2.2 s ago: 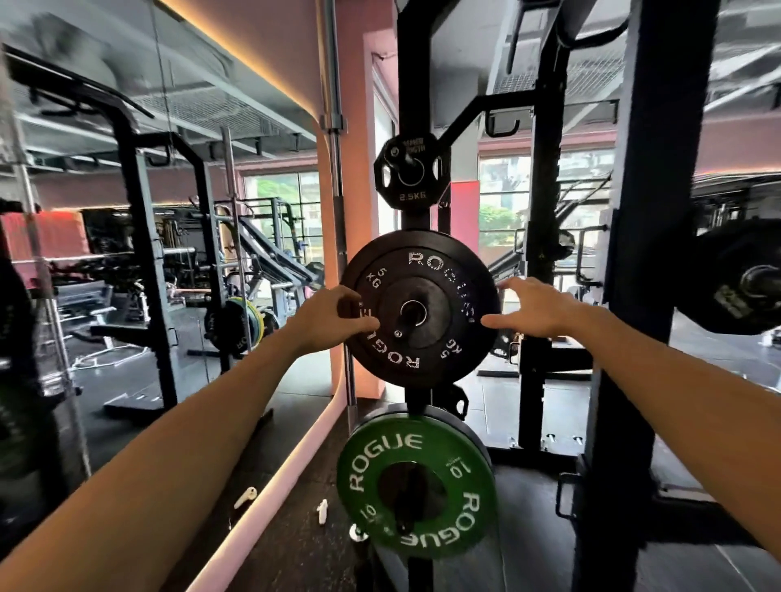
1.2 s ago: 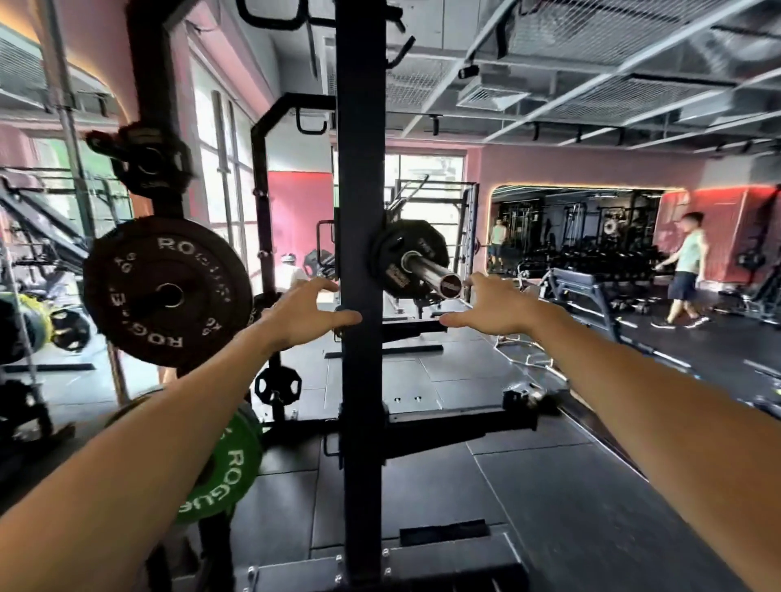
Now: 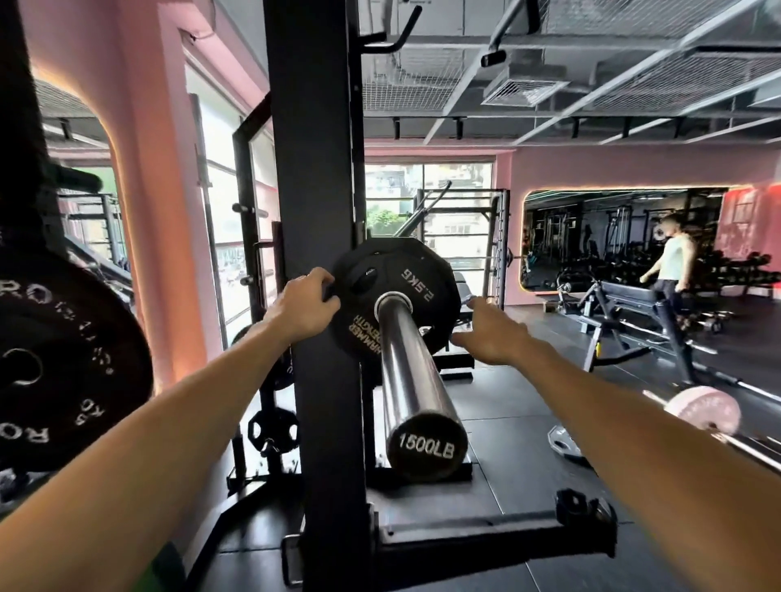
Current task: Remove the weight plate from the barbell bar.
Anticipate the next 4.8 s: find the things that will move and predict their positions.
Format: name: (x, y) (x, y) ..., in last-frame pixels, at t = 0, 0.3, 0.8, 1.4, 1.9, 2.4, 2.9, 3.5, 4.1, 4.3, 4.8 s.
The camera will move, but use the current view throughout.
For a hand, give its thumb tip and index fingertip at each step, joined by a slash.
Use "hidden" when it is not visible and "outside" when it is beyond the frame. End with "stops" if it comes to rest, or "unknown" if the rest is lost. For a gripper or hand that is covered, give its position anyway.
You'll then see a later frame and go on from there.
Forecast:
black 2.5 kg Hammer Strength plate: (393, 303) (393, 303) (393, 311) (407, 367) outside hidden hidden outside outside outside outside
left hand: (339, 298)/(330, 280) (360, 284)/(344, 270) (350, 316)/(345, 290) (332, 343)/(322, 341) (138, 544)/(155, 469) unknown
right hand: (442, 337)/(463, 308) (428, 331)/(443, 292) (437, 310)/(434, 269) (483, 359)/(486, 323) (551, 569)/(530, 421) unknown

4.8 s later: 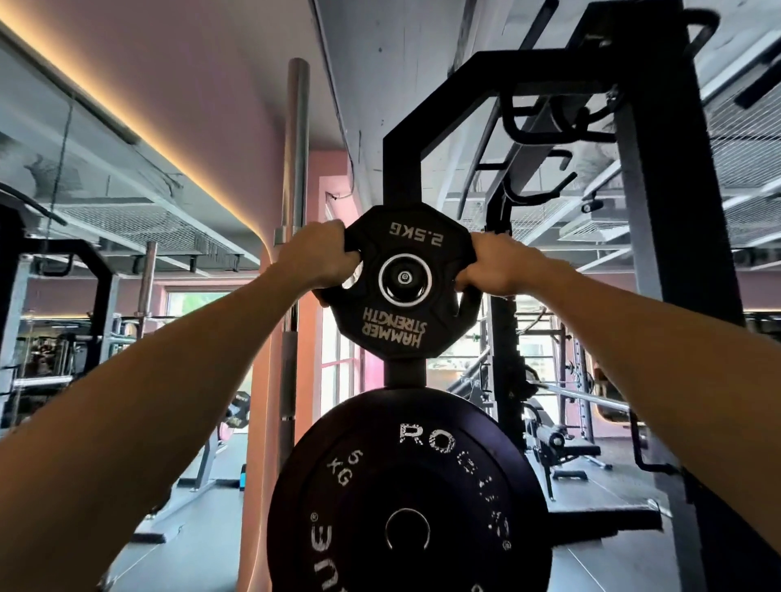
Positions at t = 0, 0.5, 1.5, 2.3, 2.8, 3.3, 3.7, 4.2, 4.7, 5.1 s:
black 2.5 kg Hammer Strength plate: (404, 281) (404, 303) stops
left hand: (355, 253)/(339, 246) (370, 281)/(357, 276) (405, 468)/(377, 421) outside unknown
right hand: (452, 288)/(456, 272) (442, 294)/(457, 278) (480, 465)/(498, 430) outside/(746, 548) unknown

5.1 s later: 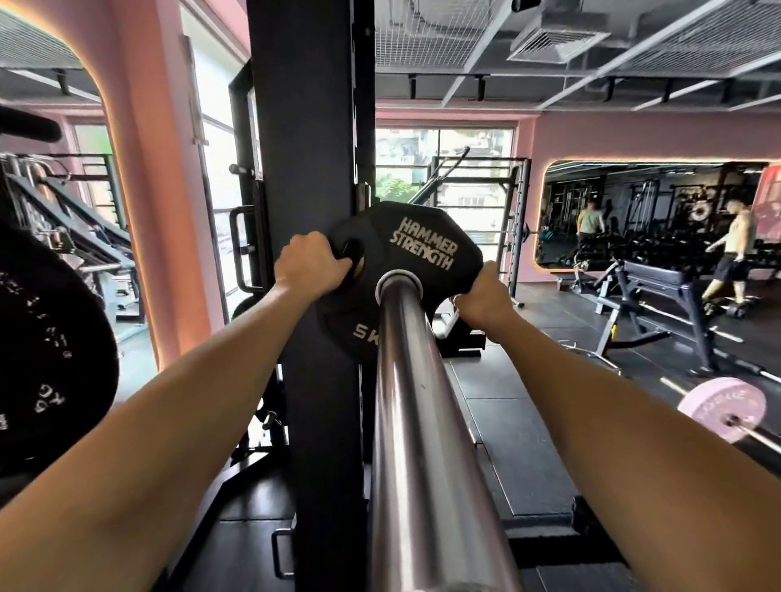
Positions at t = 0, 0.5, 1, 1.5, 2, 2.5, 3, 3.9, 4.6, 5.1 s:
black 5 kg Hammer Strength plate: (398, 288) (405, 323) (437, 555) hidden hidden outside outside outside outside outside
left hand: (347, 260)/(322, 261) (323, 300)/(291, 329) (160, 490)/(61, 567) unknown
right hand: (463, 299)/(477, 275) (498, 323)/(506, 293) outside/(753, 478) unknown

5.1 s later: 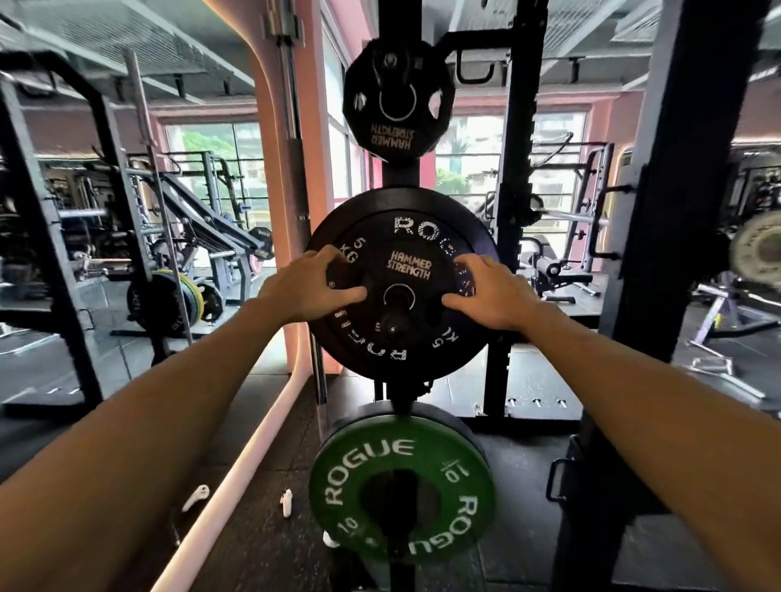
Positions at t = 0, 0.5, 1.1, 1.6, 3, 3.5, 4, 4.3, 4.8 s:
small white Rogue 0.5 kg plate: (765, 248) (765, 248) (765, 248) (765, 248) (767, 247) outside outside outside hidden
left hand: (371, 292)/(347, 263) (455, 388)/(400, 304) outside outside (742, 247)/(726, 247) outside outside outside unknown
right hand: (442, 298)/(456, 256) (590, 379)/(594, 283) outside outside outside outside outside outside unknown

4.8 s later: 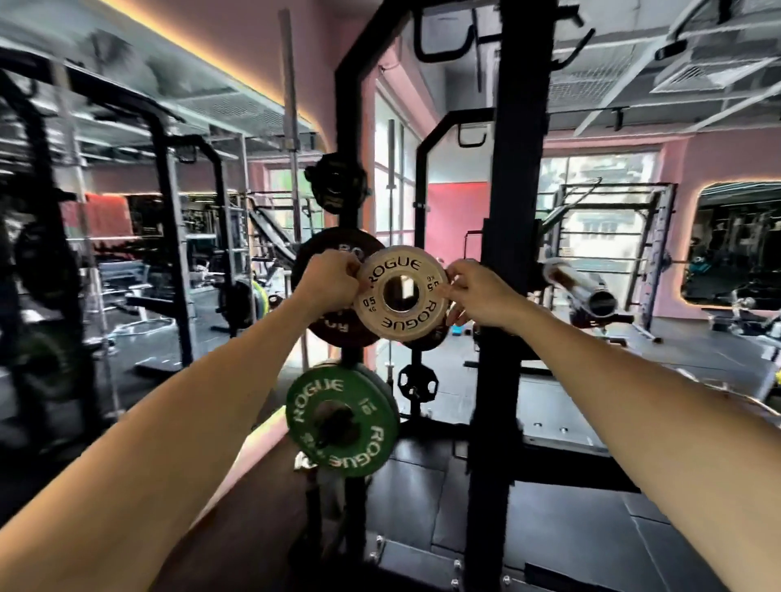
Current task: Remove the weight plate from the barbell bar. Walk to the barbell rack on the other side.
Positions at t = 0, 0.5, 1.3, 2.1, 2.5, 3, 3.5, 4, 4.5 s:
small white Rogue 0.5 kg plate: (402, 293) (208, 282) (259, 247) (312, 178) (328, 180) (337, 184) (335, 187) hidden hidden
left hand: (348, 286)/(351, 280) (160, 275)/(173, 272) (233, 240)/(238, 243) (298, 170)/(299, 169) (317, 174)/(317, 173) (330, 181)/(323, 182) (339, 226)/(334, 226) (370, 374)/(377, 369) (289, 583)/(301, 577)
right hand: (427, 289)/(435, 286) (238, 277)/(247, 275) (281, 243)/(286, 243) (328, 174)/(335, 174) (342, 176)/(346, 179) (354, 182)/(359, 192) (363, 219)/(373, 222) (394, 383)/(413, 387) outside

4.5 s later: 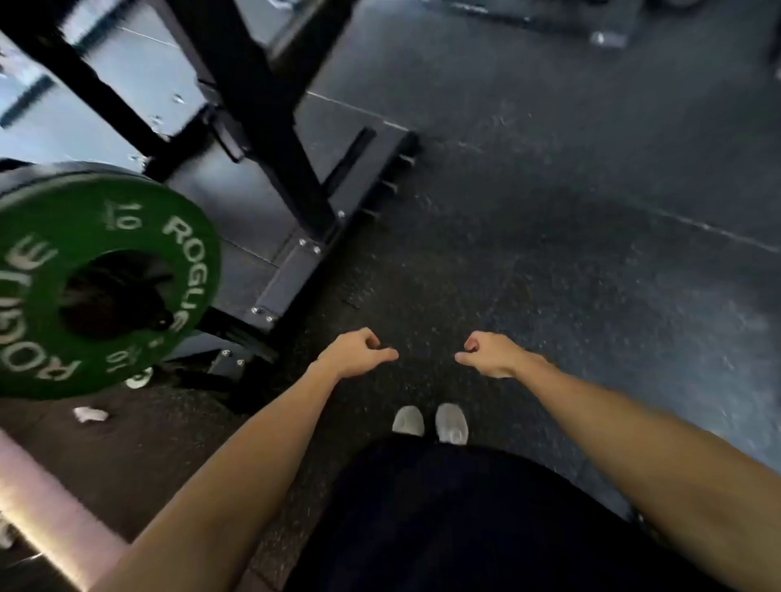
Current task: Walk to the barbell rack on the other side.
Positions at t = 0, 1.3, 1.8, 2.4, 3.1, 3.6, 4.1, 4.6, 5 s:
left hand: (401, 353)/(378, 348) (565, 244)/(546, 250) (593, 102)/(574, 115) outside/(579, 17) outside outside outside outside outside
right hand: (455, 355)/(468, 349) (653, 283)/(650, 290) (683, 122)/(681, 137) outside outside outside outside outside outside

